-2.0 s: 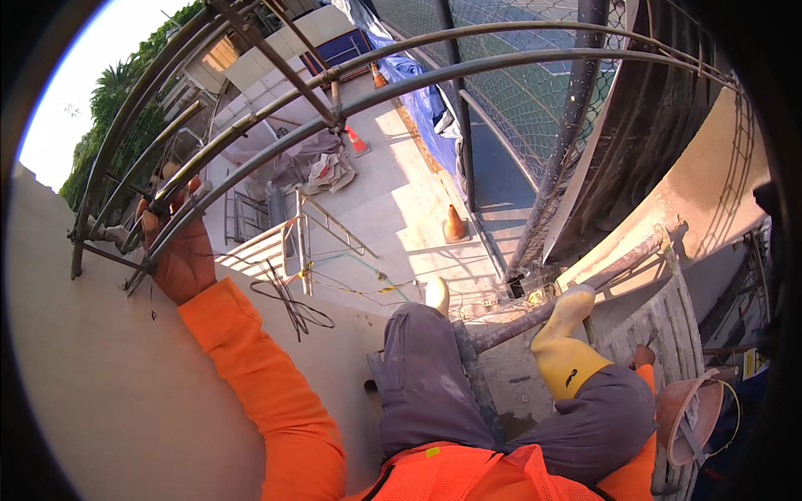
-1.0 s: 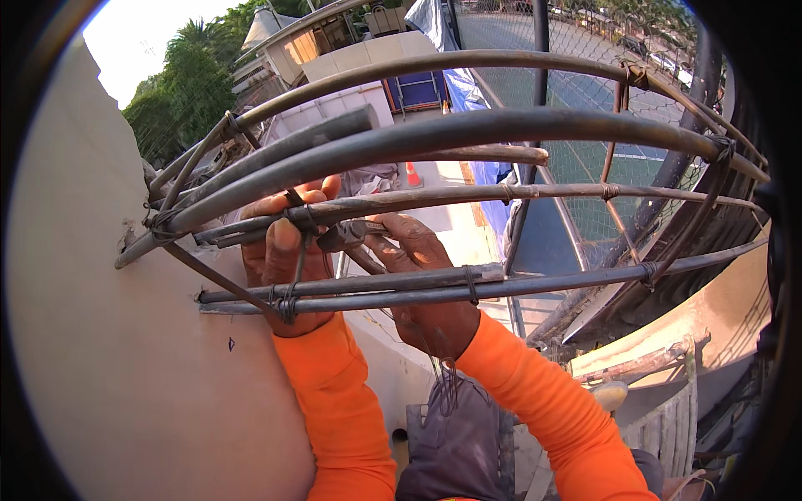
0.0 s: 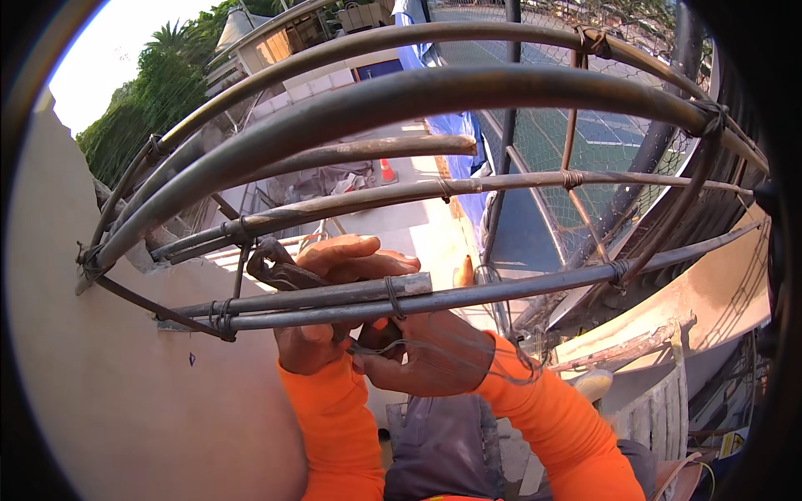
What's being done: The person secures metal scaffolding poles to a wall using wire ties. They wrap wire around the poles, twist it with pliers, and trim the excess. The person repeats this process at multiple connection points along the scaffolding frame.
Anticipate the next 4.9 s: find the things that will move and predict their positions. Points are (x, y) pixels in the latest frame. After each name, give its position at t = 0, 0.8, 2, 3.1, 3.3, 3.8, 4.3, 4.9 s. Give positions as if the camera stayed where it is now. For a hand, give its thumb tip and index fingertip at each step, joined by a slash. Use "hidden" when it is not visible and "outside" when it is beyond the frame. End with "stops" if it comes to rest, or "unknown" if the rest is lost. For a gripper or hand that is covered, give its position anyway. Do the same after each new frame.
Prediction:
metal pincer pliers with black and orange handles: (320, 298) (329, 291) (374, 307) (548, 352) (623, 371) (639, 437) (689, 459) hidden
length of thin tie wire: (482, 344) (385, 343) (412, 339) (456, 388) (485, 382) (492, 389) (595, 421) (515, 398)
left hand: (307, 316)/(349, 231) (381, 276)/(335, 232) (346, 229)/(347, 211) (447, 323)/(453, 339) (479, 338)/(479, 354) (500, 341)/(496, 357) (600, 369)/(603, 391) (516, 352)/(520, 318)
right hand: (363, 371)/(352, 326) (390, 318)/(370, 313) (416, 302)/(427, 263) (530, 354)/(517, 353) (613, 387)/(610, 392) (617, 447)/(633, 448) (656, 434)/(631, 403) (528, 412)/(521, 403)

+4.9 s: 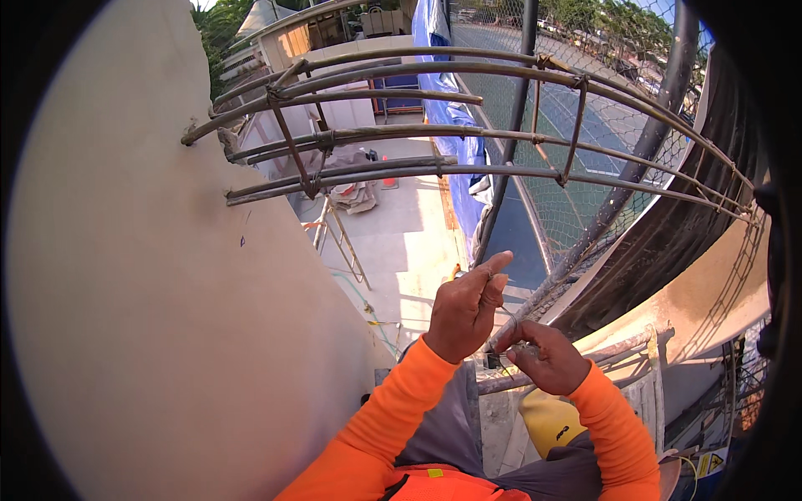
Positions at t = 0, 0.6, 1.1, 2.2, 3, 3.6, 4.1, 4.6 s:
length of thin tie wire: (501, 344) (337, 221) (260, 222) (257, 226) (295, 274) (361, 236) (328, 256) (328, 256)
left hand: (504, 278)/(507, 257) (327, 224)/(268, 212) (267, 207)/(244, 201) (281, 258)/(244, 228) (288, 305)/(322, 311) (539, 399)/(496, 335) (438, 433)/(401, 395) unknown
right hand: (513, 351)/(506, 345) (357, 224)/(344, 221) (289, 209)/(281, 189) (260, 239)/(266, 223) (261, 210)/(262, 194) (275, 202)/(249, 223) (424, 359)/(423, 344) (600, 441)/(617, 446)

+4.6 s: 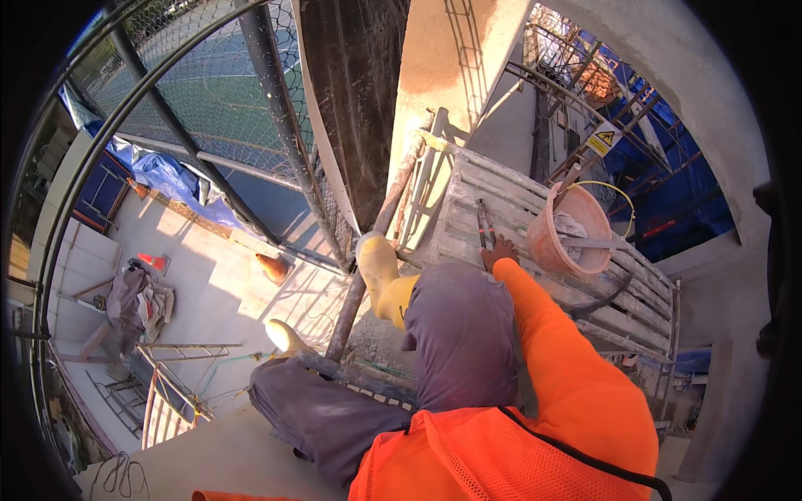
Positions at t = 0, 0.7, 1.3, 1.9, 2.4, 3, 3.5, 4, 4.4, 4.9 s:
metal pincer pliers with black and orange handles: (486, 229) (414, 146) (146, 480) outside (129, 482) (130, 492) stops
length of thin tie wire: (120, 476) (112, 451) (121, 445) (123, 444) (114, 456) (124, 458) outside (153, 482) (145, 462) (121, 467)
right hand: (482, 248)/(502, 233) (434, 185)/(416, 161) (197, 494)/(174, 498) (176, 498)/outside (151, 475)/(141, 474) (176, 495)/(159, 479) (172, 486)/(187, 476) (158, 455)/(119, 438) (160, 449)/(128, 438) (175, 484)/(150, 458)

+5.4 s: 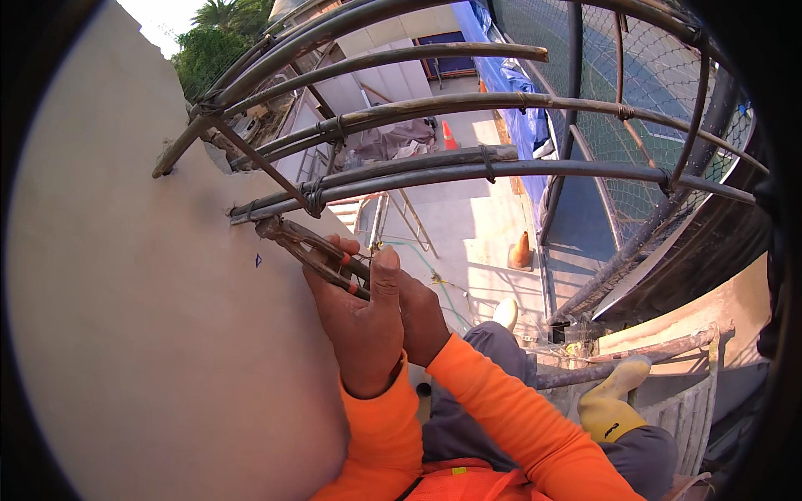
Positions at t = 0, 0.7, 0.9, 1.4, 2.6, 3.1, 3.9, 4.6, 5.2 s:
metal pincer pliers with black and orange handles: (328, 258) (338, 258) (336, 257) (332, 261) (383, 277) (514, 311) (577, 344) (690, 382) (673, 435)
length of thin tie wire: (357, 257) (383, 259) (360, 231) (337, 257) (347, 262) (495, 297) (534, 296) (534, 308) (572, 338)
left hand: (379, 248)/(349, 244) (363, 233)/(346, 250) (371, 229)/(361, 227) (386, 258)/(331, 237) (364, 264)/(363, 245) (502, 287)/(494, 303) (543, 298)/(549, 306) (526, 266)/(536, 265) (558, 296)/(566, 291)
right hand: (370, 310)/(374, 276) (399, 290)/(418, 248) (393, 307)/(400, 260) (371, 306)/(376, 298) (416, 316)/(384, 298) (515, 352)/(509, 309) (569, 388)/(575, 342) (681, 419)/(685, 387) (663, 430)/(668, 430)

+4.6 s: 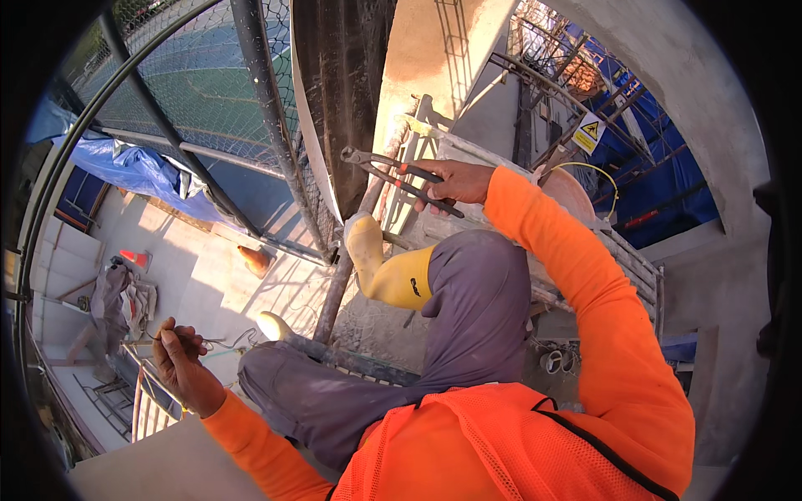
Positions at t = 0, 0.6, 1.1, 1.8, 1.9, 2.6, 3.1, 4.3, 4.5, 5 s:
metal pincer pliers with black and orange handles: (401, 177) (469, 201) hidden hidden hidden hidden hidden hidden hidden hidden
length of thin tie wire: (207, 341) (227, 331) (237, 339) (159, 420) (158, 419) (108, 367) (44, 400) hidden hidden hidden
left hand: (164, 334)/(173, 320) (176, 334)/(183, 318) (183, 351)/(182, 332) (119, 422)/(109, 399) (117, 427)/(109, 402) (77, 444)/(71, 445) unknown
right hand: (434, 199)/(404, 183) (455, 211)/(461, 204) (287, 300)/(273, 292) (192, 404)/(184, 400) (192, 412)/(183, 404) (117, 371)/(114, 371) unknown

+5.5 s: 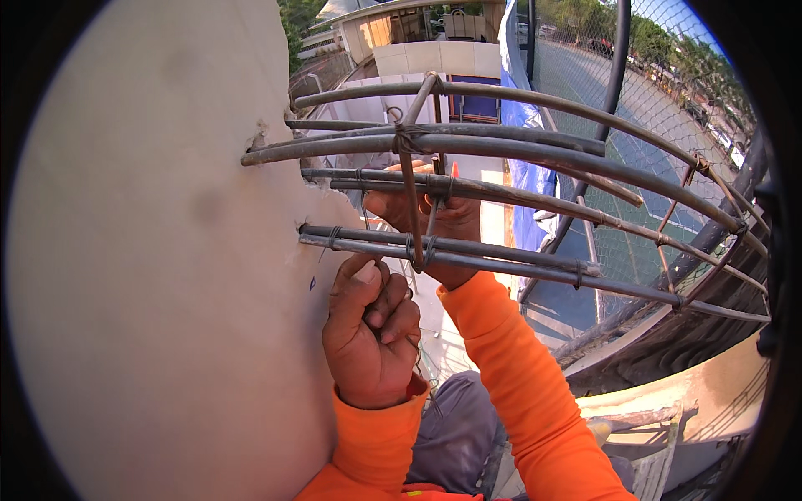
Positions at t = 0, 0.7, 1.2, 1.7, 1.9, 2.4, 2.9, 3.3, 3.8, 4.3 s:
metal pincer pliers with black and orange handles: hidden hidden hidden hidden hidden hidden (527, 305) (465, 230) (456, 255) (451, 217)
length of thin tie wire: (395, 307) (402, 274) (458, 297) (467, 302) (468, 298) (457, 290) (429, 266) (425, 265) (388, 201) (392, 209)
left hand: (366, 272)/(371, 245) (415, 294)/(402, 245) (476, 329)/(460, 264) (488, 312)/(442, 265) (491, 306)/(437, 260) (471, 296)/(451, 268) (437, 277)/(436, 278) (432, 279)/(418, 262) (414, 234)/(386, 182) (414, 230)/(386, 203)
right hand: (381, 197)/(390, 174) (356, 208)/(363, 193) (371, 204)/(338, 225) (639, 453)/(657, 450) (603, 500)/outside (617, 488)/(636, 483) (546, 340)/(539, 326) (460, 258)/(450, 234) (456, 278)/(444, 261) (439, 250)/(434, 232)

